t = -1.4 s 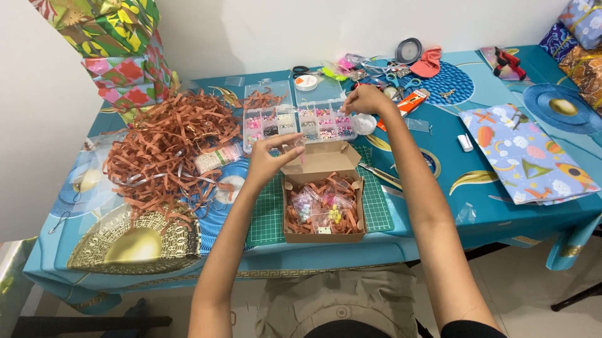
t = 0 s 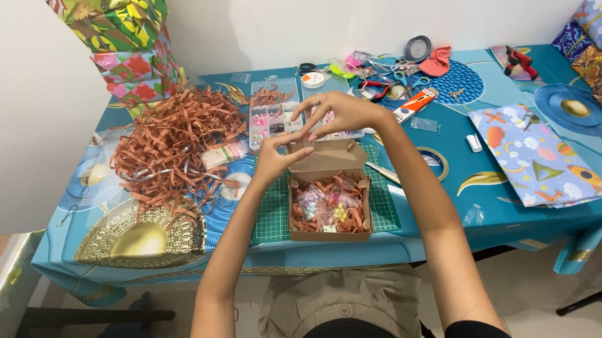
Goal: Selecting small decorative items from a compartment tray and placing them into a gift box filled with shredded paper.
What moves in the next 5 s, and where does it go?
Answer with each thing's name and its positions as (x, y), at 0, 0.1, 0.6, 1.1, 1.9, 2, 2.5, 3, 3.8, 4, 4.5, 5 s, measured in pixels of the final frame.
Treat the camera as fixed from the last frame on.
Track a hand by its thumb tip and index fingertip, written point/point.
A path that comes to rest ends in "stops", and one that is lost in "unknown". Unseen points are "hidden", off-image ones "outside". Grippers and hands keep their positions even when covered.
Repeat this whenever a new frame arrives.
right hand: (309, 140)/(299, 135) (309, 131)/(300, 126) (357, 101)/(360, 94) (353, 107)/(352, 103) (310, 140)/(307, 135) (309, 140)/(308, 137) (339, 110)/(344, 107) (342, 119)/(344, 111) (329, 104)/(328, 103) (308, 124)/(306, 120) (318, 112)/(318, 112) (345, 119)/(347, 114)

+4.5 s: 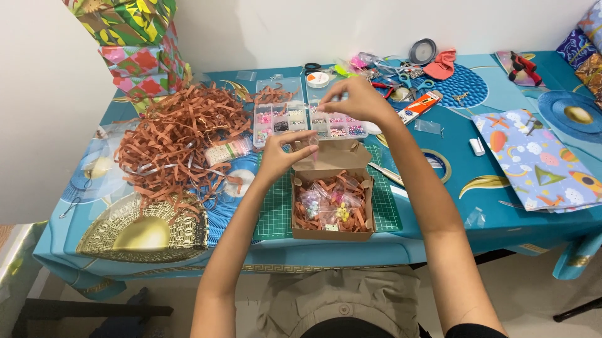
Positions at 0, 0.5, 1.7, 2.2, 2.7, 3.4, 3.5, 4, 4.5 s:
right hand: (323, 112)/(323, 111) (349, 120)/(351, 115) (355, 118)/(360, 95) (358, 110)/(359, 112) (363, 101)/(363, 100) (348, 119)/(348, 116) (347, 119)/(348, 116) (353, 114)/(353, 113) (352, 120)/(351, 122)

